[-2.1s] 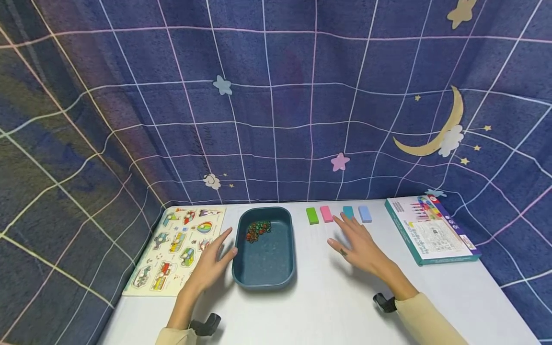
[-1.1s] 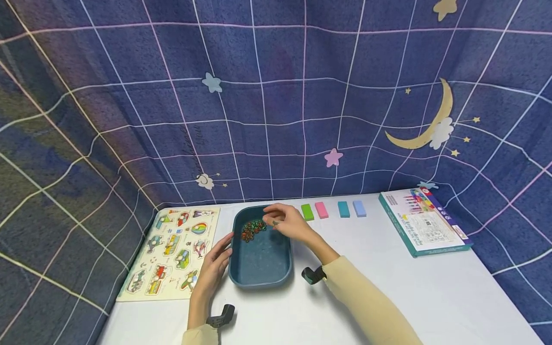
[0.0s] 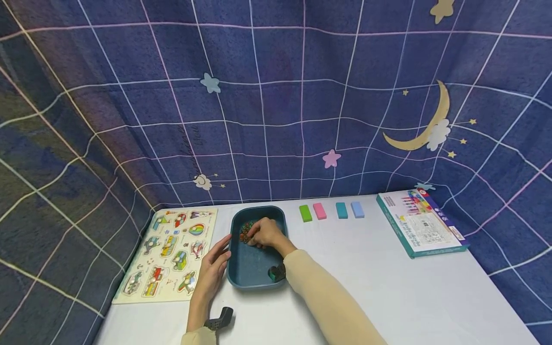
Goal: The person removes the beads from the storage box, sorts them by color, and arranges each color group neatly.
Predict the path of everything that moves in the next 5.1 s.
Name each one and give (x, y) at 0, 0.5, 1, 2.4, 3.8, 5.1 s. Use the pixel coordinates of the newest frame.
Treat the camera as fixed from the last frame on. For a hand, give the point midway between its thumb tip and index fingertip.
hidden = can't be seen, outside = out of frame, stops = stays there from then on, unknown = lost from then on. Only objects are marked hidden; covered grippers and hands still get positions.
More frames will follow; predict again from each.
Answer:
red bead: hidden (252, 230) (298, 228) (299, 234) stops
right hand: (244, 240) (246, 230) (290, 225) (291, 223) (239, 238) (300, 235)

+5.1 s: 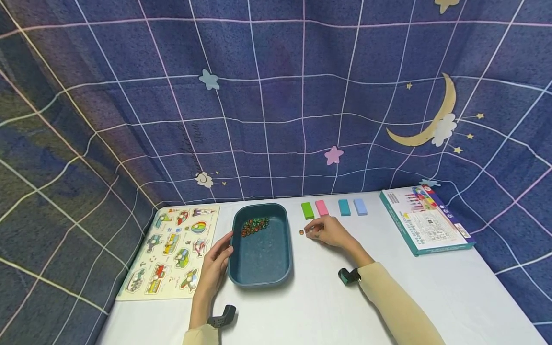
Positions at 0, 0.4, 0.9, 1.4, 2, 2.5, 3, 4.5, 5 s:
red bead: hidden hidden hidden hidden hidden (267, 217) (313, 232) stops
right hand: (302, 233) (302, 227) (262, 211) (239, 231) (237, 237) (261, 217) (311, 231) (240, 221) (241, 235)

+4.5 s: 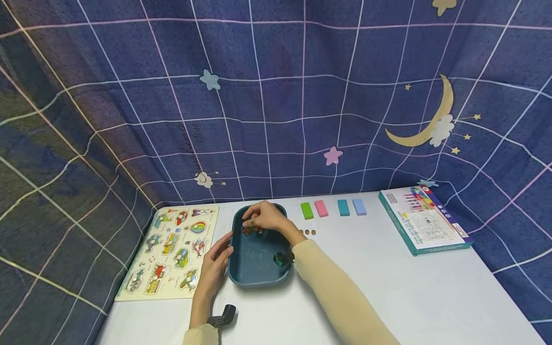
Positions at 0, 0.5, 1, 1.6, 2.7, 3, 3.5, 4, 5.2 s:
red bead: hidden hidden (249, 219) (320, 228) stops
right hand: (240, 221) (240, 235) (245, 218) (314, 226) (307, 218) (272, 209) (236, 225) (238, 237) (321, 227)

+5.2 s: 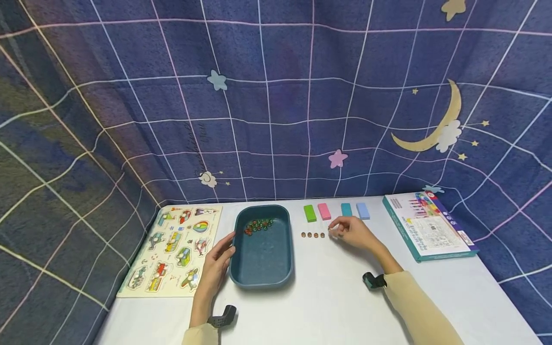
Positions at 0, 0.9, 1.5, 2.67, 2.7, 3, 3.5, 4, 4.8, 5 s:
red bead: hidden hidden hidden (258, 219) (262, 217) (307, 221) (335, 234) stops
right hand: (324, 230) (319, 225) (251, 213) (255, 218) (258, 217) (301, 220) (330, 233) (329, 234) (258, 209) (242, 216)

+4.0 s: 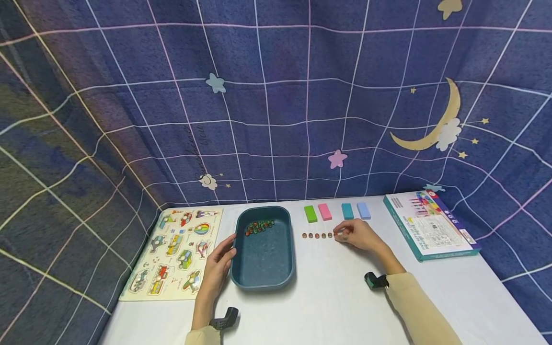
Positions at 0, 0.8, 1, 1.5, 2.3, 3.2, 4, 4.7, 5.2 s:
red bead: hidden hidden hidden hidden (249, 228) (343, 233) stops
right hand: (330, 234) (258, 210) (242, 218) (242, 235) (243, 227) (343, 232) (338, 230) (248, 214) (241, 235)

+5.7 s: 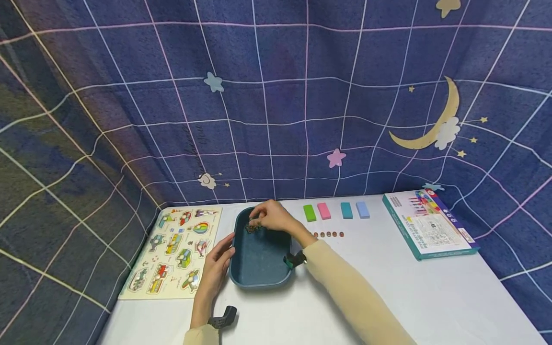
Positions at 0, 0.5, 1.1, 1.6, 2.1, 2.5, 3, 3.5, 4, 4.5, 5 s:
green bead: (251, 222) (304, 237) (304, 244) hidden hidden hidden (304, 245) (304, 245) (304, 245) (304, 245) hidden
red bead: hidden hidden hidden hidden hidden (247, 232) (300, 215) (347, 234) stops
right hand: (247, 221) (299, 234) (300, 245) (268, 216) (241, 230) (240, 230) (294, 215) (341, 233) (341, 232) (280, 209) (239, 229)

